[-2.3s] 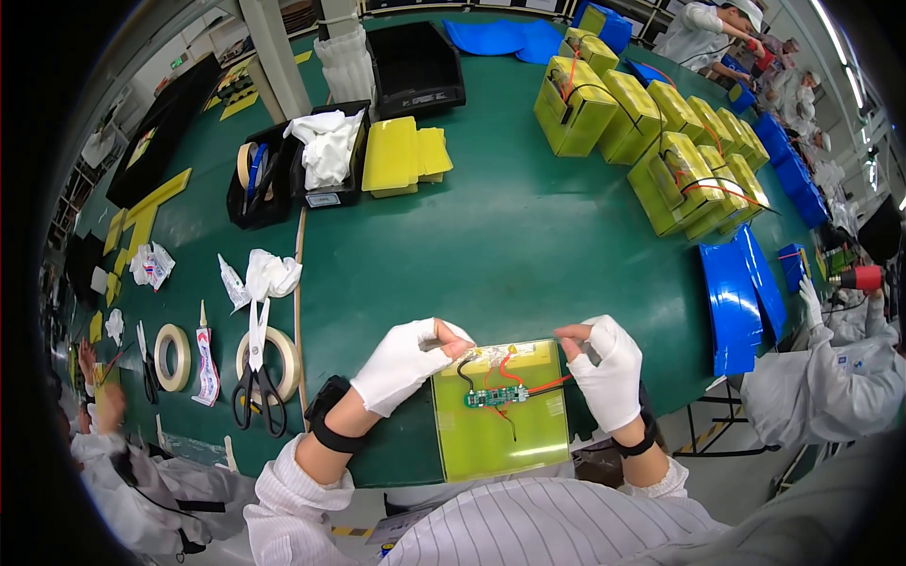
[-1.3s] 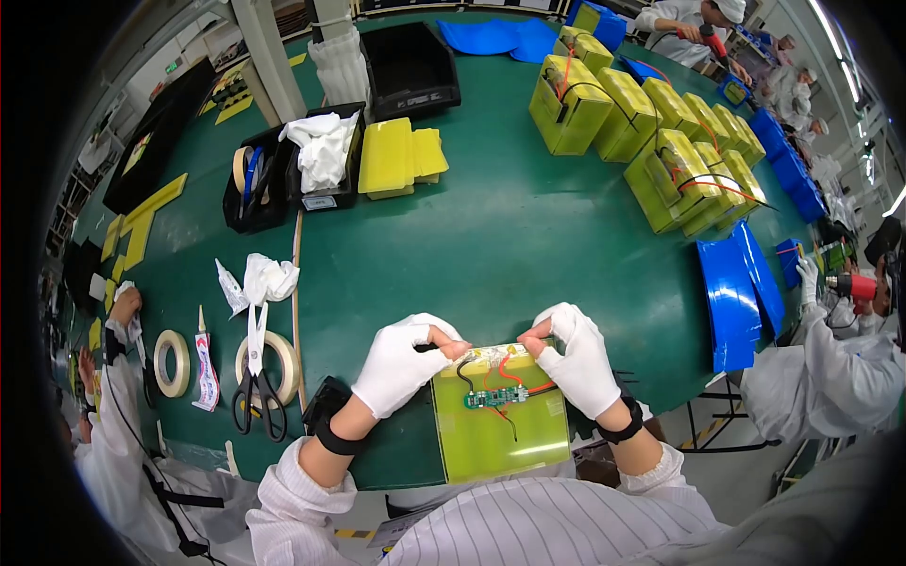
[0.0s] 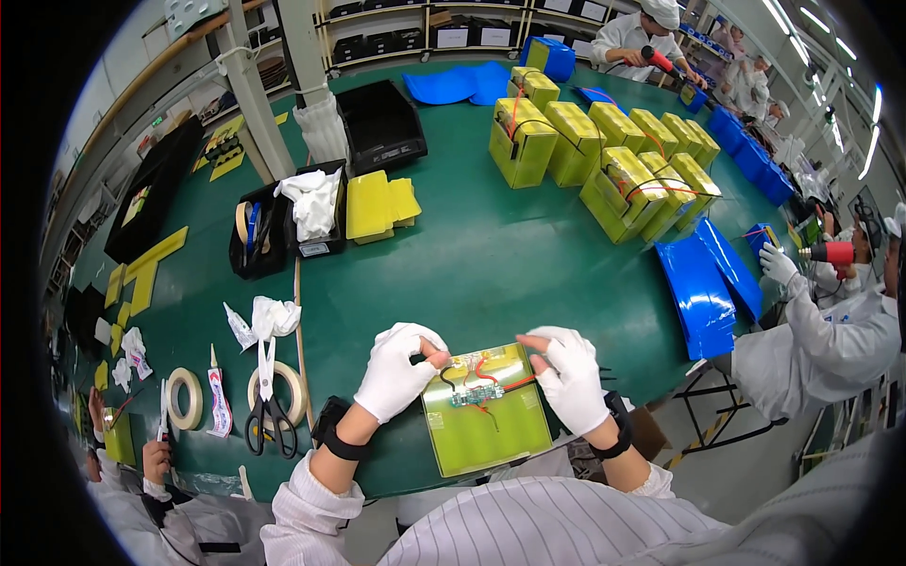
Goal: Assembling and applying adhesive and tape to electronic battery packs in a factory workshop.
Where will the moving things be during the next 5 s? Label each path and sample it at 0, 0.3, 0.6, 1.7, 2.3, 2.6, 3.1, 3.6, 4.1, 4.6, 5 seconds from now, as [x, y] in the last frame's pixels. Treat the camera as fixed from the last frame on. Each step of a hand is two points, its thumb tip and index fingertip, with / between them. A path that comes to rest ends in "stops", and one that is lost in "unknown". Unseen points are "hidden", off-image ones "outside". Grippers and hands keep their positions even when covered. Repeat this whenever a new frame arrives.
white glue tube with nozzle: [239, 327] [239, 327] [239, 327] [239, 327] [239, 327] [239, 327] [239, 327] [239, 327] [239, 327] [247, 317] [226, 313]
left hand: [443, 360]/[432, 365] [430, 345]/[429, 360] [413, 327]/[417, 336] [462, 385]/[461, 374] [438, 424]/[437, 415] [470, 415]/[469, 404] [458, 421]/[459, 418] [462, 421]/[455, 414] [449, 429]/[437, 413] [253, 311]/[244, 322] [238, 313]/[230, 320]
right hand: [535, 359]/[523, 341] [519, 361]/[510, 345] [519, 369]/[520, 361] [543, 375]/[552, 373] [500, 411]/[495, 401] [487, 407]/[490, 400] [499, 410]/[503, 403] [500, 412]/[510, 400] [520, 398]/[529, 384] [558, 363]/[564, 359] [576, 350]/[579, 344]

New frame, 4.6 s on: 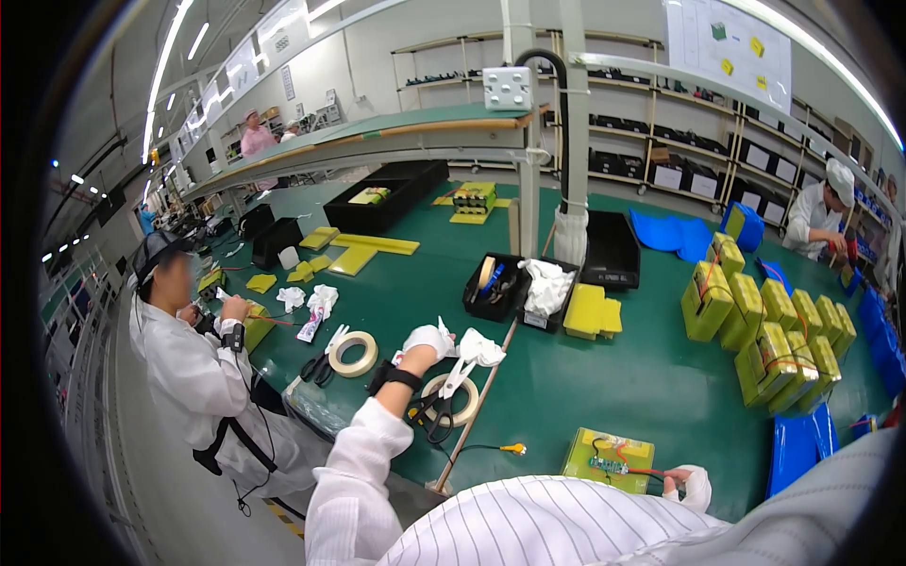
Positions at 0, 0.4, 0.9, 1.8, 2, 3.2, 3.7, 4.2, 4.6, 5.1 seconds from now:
white glue tube with nozzle: [444, 338] [429, 325] [560, 471] [578, 505] [577, 505] [585, 521] [590, 520] [590, 533] stops
left hand: [454, 337]/[438, 340] [440, 331]/[428, 332] [555, 481]/[558, 470] [570, 530]/[575, 523] [565, 526]/[572, 520] [561, 522]/[571, 514] [561, 522]/[573, 514] [571, 528]/[576, 531] [570, 537]/[580, 528] [565, 547]/[584, 533]
right hand: [666, 480]/[672, 479] [684, 474]/[689, 469] [557, 503]/[566, 490] [567, 526]/[583, 525] [569, 525]/[582, 524] [577, 533]/[584, 538] [585, 531]/[590, 530] [585, 538]/[591, 532] stops

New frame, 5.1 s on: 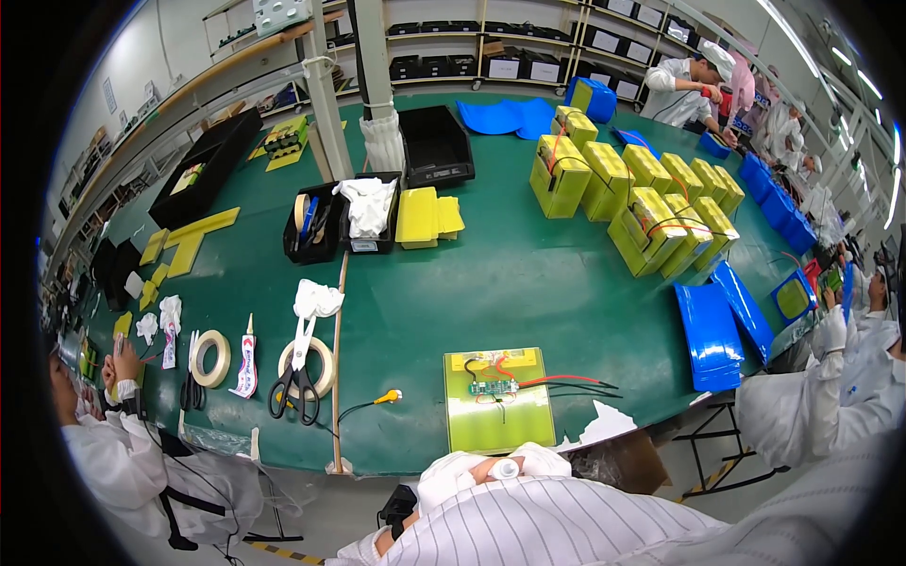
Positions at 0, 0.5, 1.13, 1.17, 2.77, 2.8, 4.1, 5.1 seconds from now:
white glue tube with nozzle: [505, 470] [498, 461] [289, 432] [283, 427] [279, 239] [280, 238] [406, 462] [430, 478]
metal tweezers: hidden hidden hidden hidden hidden hidden [480, 424] [552, 447]
left hand: [487, 484]/[499, 463] [490, 494]/[490, 445] [305, 424]/[311, 427] [295, 420]/[301, 424] [292, 238]/[280, 237] [291, 238]/[279, 238] [441, 465]/[433, 461] [444, 486]/[454, 461]
right hand: [501, 473]/[502, 467] [489, 476]/[492, 469] [493, 466]/[479, 453] [507, 456]/[494, 445] [589, 380]/[575, 383] [589, 381]/[575, 383] [459, 437]/[459, 420] [515, 460]/[506, 457]

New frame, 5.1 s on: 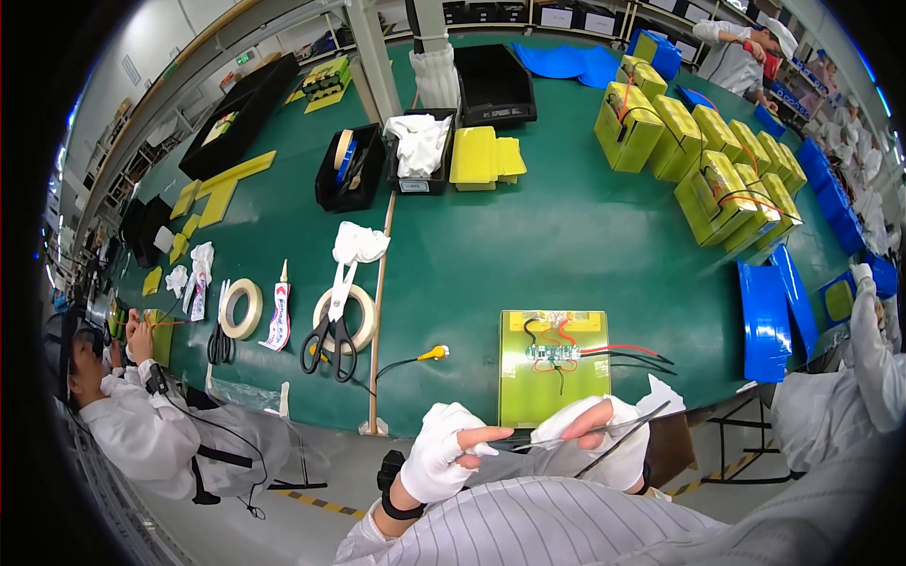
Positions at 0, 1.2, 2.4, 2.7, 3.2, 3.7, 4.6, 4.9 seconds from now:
white glue tube with nozzle: [477, 450] [485, 465] stops
metal tweezers: [616, 432] [602, 470] [581, 438] [585, 421] [588, 411] [593, 418] [589, 418] [589, 410]
left hand: [491, 461]/[505, 432] [484, 467]/[504, 459] stops
right hand: [575, 441]/[565, 437] [534, 493]/[536, 464] [526, 462]/[530, 454] [530, 444]/[535, 440] [532, 435]/[538, 432] [540, 433]/[542, 432] [529, 442]/[536, 438] [533, 433]/[535, 432]

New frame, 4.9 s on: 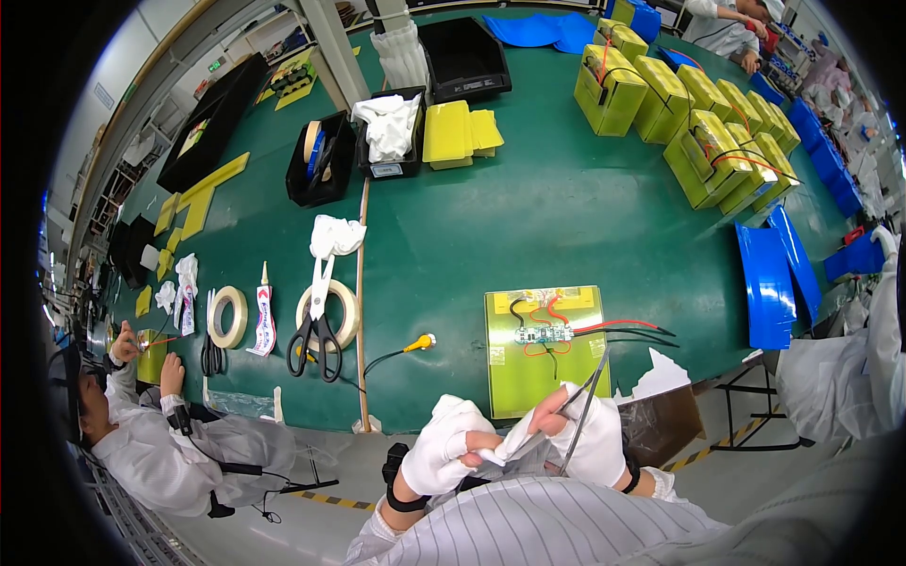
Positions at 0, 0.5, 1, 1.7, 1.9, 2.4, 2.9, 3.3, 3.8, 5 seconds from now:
white glue tube with nozzle: [486, 456] [487, 456] [488, 455] [477, 442] [439, 432] [277, 278] [296, 215] [420, 376] [443, 390] [261, 237]
metal tweezers: [586, 395] [585, 390] [585, 390] [586, 388] [587, 384] [629, 357] [641, 361] [571, 371] [579, 385] [634, 362]
crumpled white wiping cloth: [335, 235] [335, 235] [335, 235] [335, 235] [335, 235] [335, 235] [332, 222] [489, 389] [512, 407] [301, 221]
left hand: [489, 463]/[499, 445] [491, 464]/[500, 445] [493, 465]/[501, 447] [480, 450]/[495, 437] [438, 435]/[460, 425] [302, 273]/[294, 269] [317, 217]/[304, 217] [468, 384]/[458, 365] [493, 407]/[484, 393] [281, 208]/[274, 198]
right hand: [527, 424]/[530, 422] [533, 416]/[534, 418] [535, 411]/[535, 415] [547, 398]/[540, 407] [559, 384]/[547, 395] [611, 354]/[597, 360] [618, 348]/[606, 350] [535, 378]/[531, 370] [534, 391]/[534, 384] [592, 360]/[590, 357]

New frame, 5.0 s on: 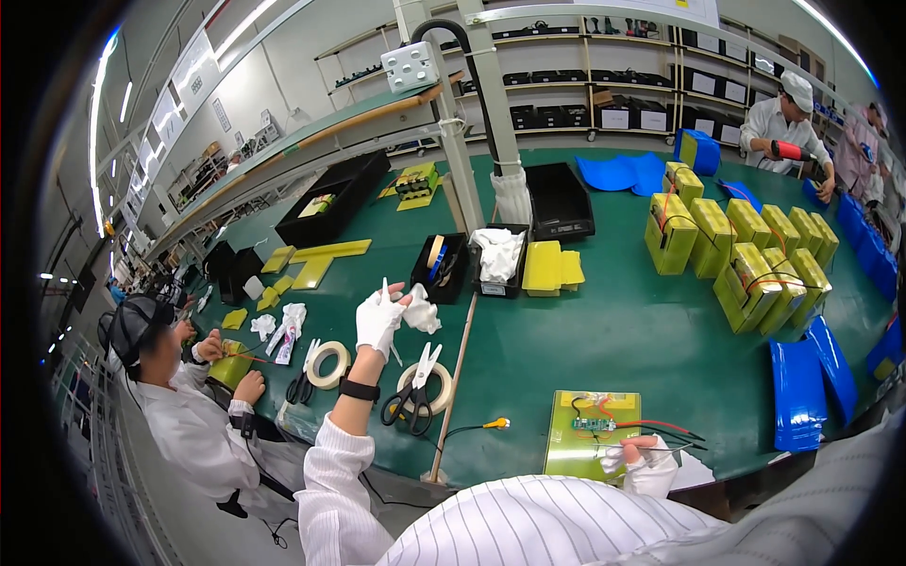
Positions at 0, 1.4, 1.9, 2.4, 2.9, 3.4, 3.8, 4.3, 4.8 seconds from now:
white glue tube with nozzle: [386, 311] [427, 347] [417, 276] [488, 365] [581, 446] [652, 435] [630, 429] [622, 439] [619, 427]
left hand: [409, 296]/[403, 286] [449, 344]/[443, 343] [429, 260]/[428, 266] [478, 308]/[495, 310] [566, 407]/[587, 419] [576, 454]/[584, 441] [575, 462]/[562, 450] [578, 459]/[569, 447] [584, 467]/[581, 449]
right hand: [626, 444]/[625, 444] [590, 444]/[587, 439] [611, 479]/[609, 459] [619, 456]/[615, 446] [589, 491]/[579, 471] [683, 438]/[681, 436] [658, 427]/[658, 434] [631, 453]/[638, 439] [619, 442]/[645, 405]

